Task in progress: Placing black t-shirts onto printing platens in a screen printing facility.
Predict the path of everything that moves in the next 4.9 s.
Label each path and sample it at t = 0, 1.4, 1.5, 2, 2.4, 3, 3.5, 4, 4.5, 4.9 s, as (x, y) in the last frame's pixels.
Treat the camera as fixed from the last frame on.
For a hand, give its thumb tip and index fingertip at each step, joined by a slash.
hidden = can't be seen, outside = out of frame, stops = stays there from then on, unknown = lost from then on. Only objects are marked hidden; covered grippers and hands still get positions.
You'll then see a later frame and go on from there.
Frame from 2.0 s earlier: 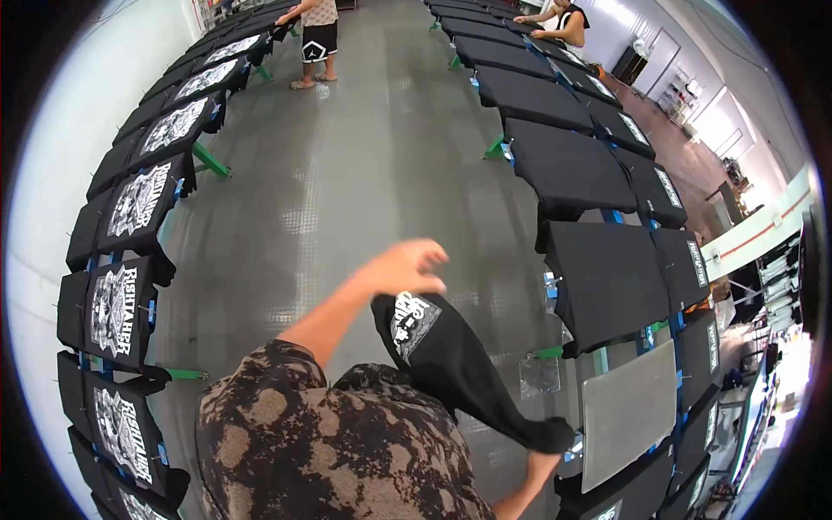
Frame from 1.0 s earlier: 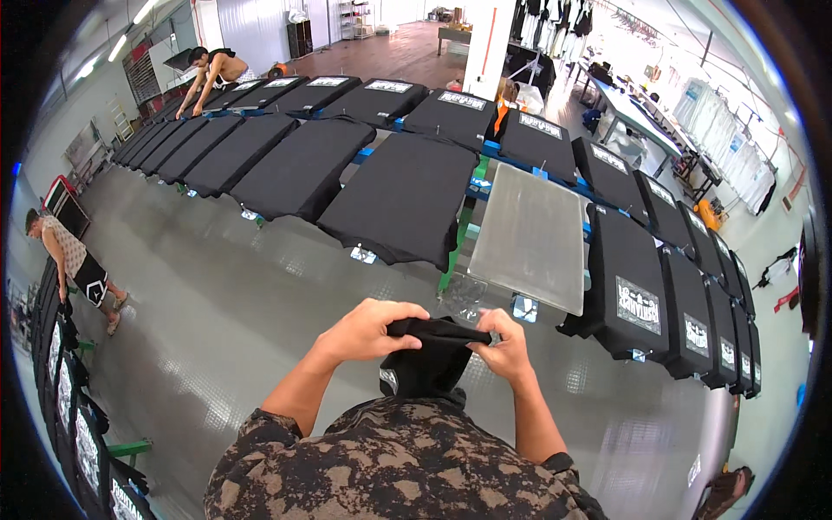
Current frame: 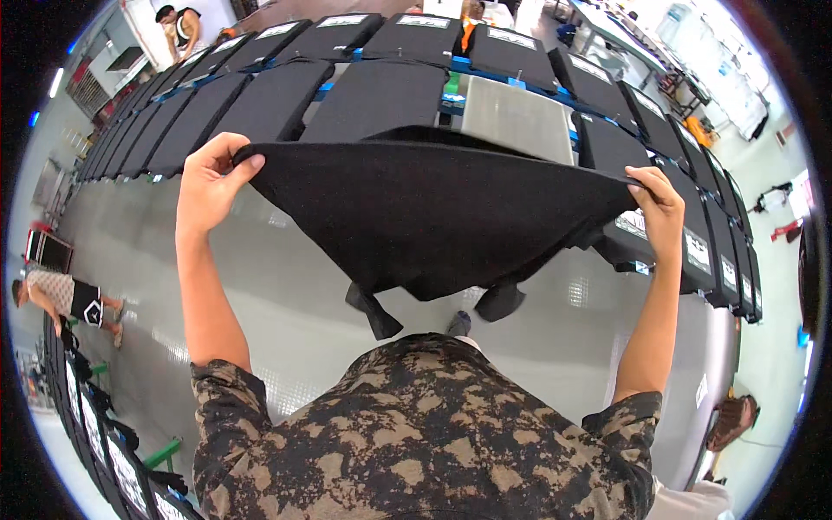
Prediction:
black t-shirt with white print: (429, 214) (501, 228) (494, 234) (503, 168) (503, 143) (502, 139) (503, 158) (508, 147) stops
left hand: (260, 158)/(252, 156) (415, 173)/(413, 175) (415, 183)/(412, 185) (430, 92)/(426, 96) (444, 68)/(445, 73) (447, 74)/(440, 73) (429, 199)/(419, 206) (426, 190)/(413, 194) (440, 115)/(436, 122) (458, 78)/(457, 85)
right hand: (630, 188)/(627, 173) (583, 223)/(582, 224) (576, 231)/(578, 233) (583, 141)/(585, 145) (567, 95)/(568, 98) (580, 119)/(585, 121) (567, 229)/(568, 236) (582, 228)/(582, 233) (580, 161)/(578, 168) (563, 114)/(561, 125)

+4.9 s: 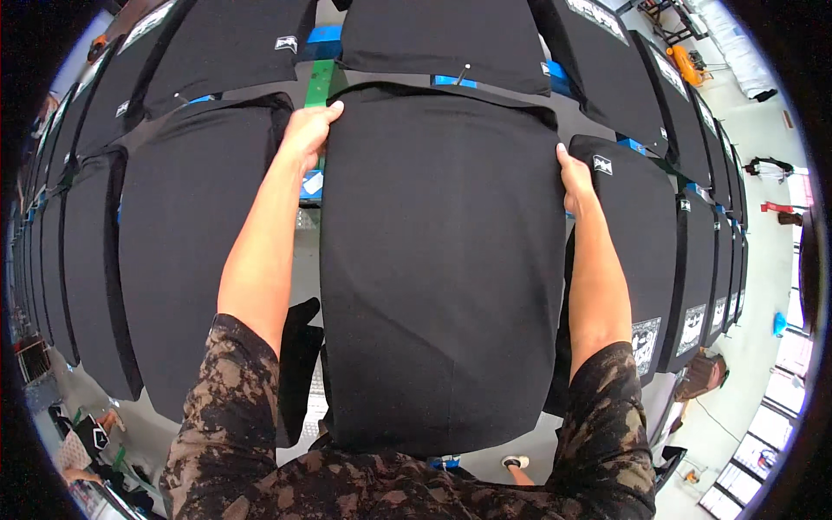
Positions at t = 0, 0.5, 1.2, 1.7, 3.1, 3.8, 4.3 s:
black t-shirt with white print: (442, 260) (439, 253) (441, 302) (441, 321) (437, 320) (443, 321) (439, 327)
left hand: (340, 101)/(341, 112) (339, 88)/(329, 94) (336, 414)/(322, 411) (330, 403)/(326, 406) (373, 415)/(367, 413) (429, 416)/(431, 400) (384, 442)/(375, 422)
right hand: (561, 144)/(551, 154) (559, 128)/(559, 135) (525, 396)/(531, 384) (531, 379)/(531, 377) (488, 400)/(488, 400) (448, 399)/(451, 389) (481, 419)/(484, 404)

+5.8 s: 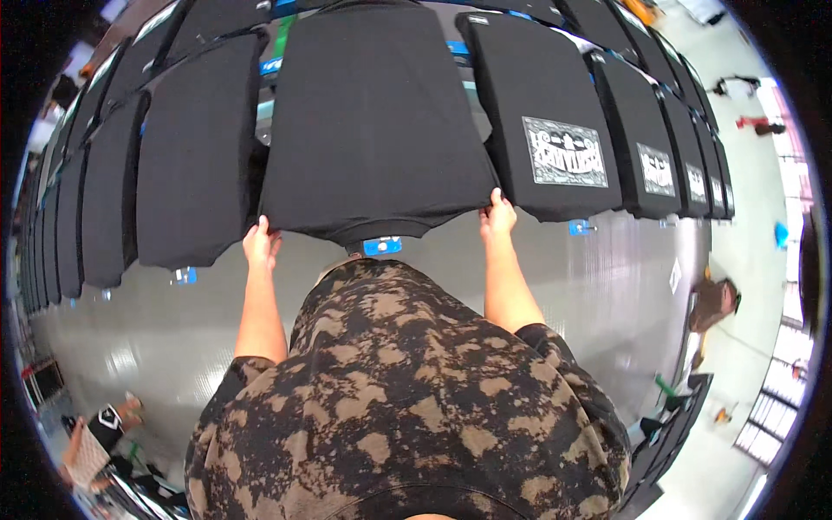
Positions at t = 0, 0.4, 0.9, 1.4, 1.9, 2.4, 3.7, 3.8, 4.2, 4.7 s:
black t-shirt with white print: (374, 130) (371, 121) (384, 130) (381, 137) (387, 160) (387, 160) (366, 122) (367, 121) (367, 123) (386, 98)
left hand: (265, 215)/(269, 221) (269, 215)/(265, 224) (358, 138)/(354, 114) (378, 72)/(380, 52) (380, 19)/(371, 8) (351, 81)/(328, 61) (357, 223)/(347, 210) (371, 223)/(369, 203) (379, 215)/(382, 194) (388, 29)/(371, 17)
right hand: (497, 188)/(496, 191) (478, 198)/(481, 211) (468, 96)/(470, 100) (450, 22)/(456, 33) (408, 27)/(420, 12) (420, 111)/(445, 89) (383, 208)/(383, 208) (384, 200)/(386, 200) (400, 228)/(393, 219) (427, 182)/(431, 153)

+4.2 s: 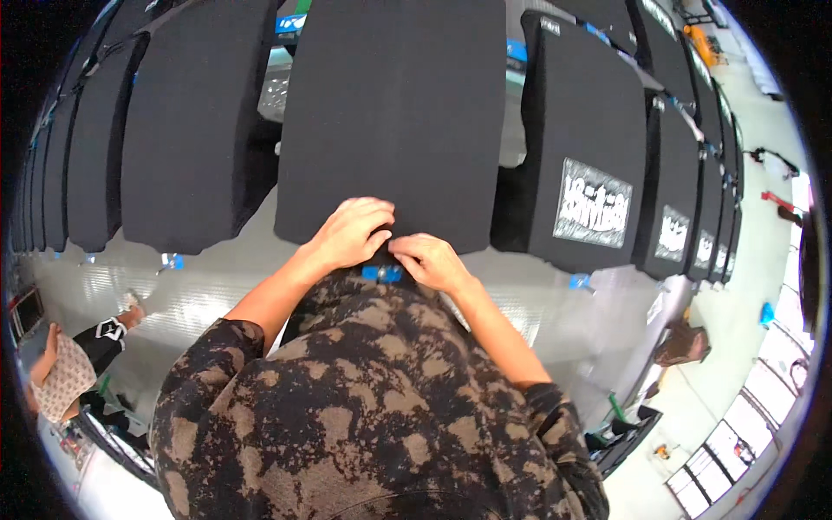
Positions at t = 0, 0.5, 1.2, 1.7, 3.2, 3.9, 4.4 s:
black t-shirt with white print: (393, 123) (419, 107) stops
black t-shirt with white print: (578, 146) (578, 146) (578, 146) (561, 140) (516, 368) (531, 357) (580, 362)
left hand: (385, 237)/(393, 213) (443, 7)/outside (403, 153)/(372, 129) (496, 208)/(481, 197) (507, 432)/(512, 420) (542, 478)/(557, 487) (503, 512)/(520, 515)
right hand: (405, 253)/(399, 241) (444, 203)/(456, 172) (490, 190)/(484, 177) (609, 218)/(592, 214) (512, 397)/(510, 387) (597, 337)/(601, 328) (690, 379)/(696, 379)

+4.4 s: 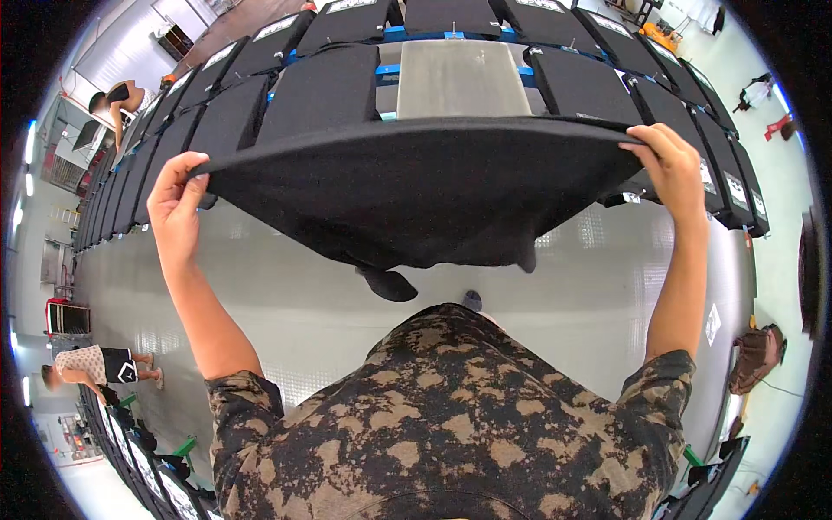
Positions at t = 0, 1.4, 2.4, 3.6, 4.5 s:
black t-shirt with white print: (422, 195) (469, 237) (429, 213) (452, 230) (485, 223)
left hand: (201, 170)/(201, 155) (373, 205)/(375, 201) (353, 237)/(355, 240) (363, 272)/(361, 273) (479, 241)/(478, 236)
right hand: (629, 143)/(635, 132) (556, 206)/(558, 204) (505, 177)/(505, 187) (502, 190)/(502, 193) (481, 257)/(477, 233)

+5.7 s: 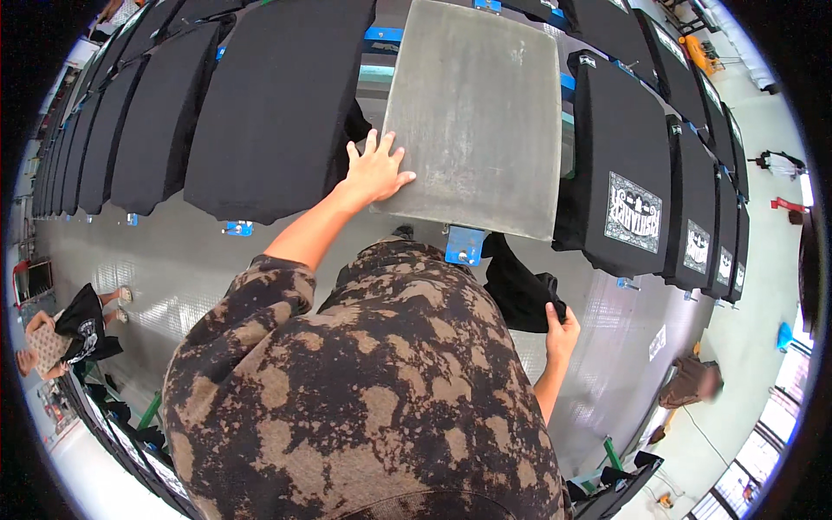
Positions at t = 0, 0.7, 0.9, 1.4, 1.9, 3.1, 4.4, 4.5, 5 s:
black t-shirt with white print: (523, 292) (518, 283) (514, 283) (496, 288) (491, 273) (450, 214) (484, 138) (484, 138) (470, 147)
left hand: (407, 175)/(399, 151) (399, 150)/(393, 150) (397, 144)/(393, 143) (310, 212)/(300, 216) (478, 291)/(485, 278) (346, 161)/(345, 158) (397, 34)/(392, 31) (383, 65)/(379, 62) (359, 215)/(349, 222)
right hand: (548, 304)/(549, 304) (545, 302)/(545, 302) (539, 302)/(541, 301) (516, 296)/(522, 291) (480, 290)/(476, 276) (551, 215)/(553, 212) (604, 99)/(609, 101) (600, 139)/(605, 137) (537, 247)/(541, 250)

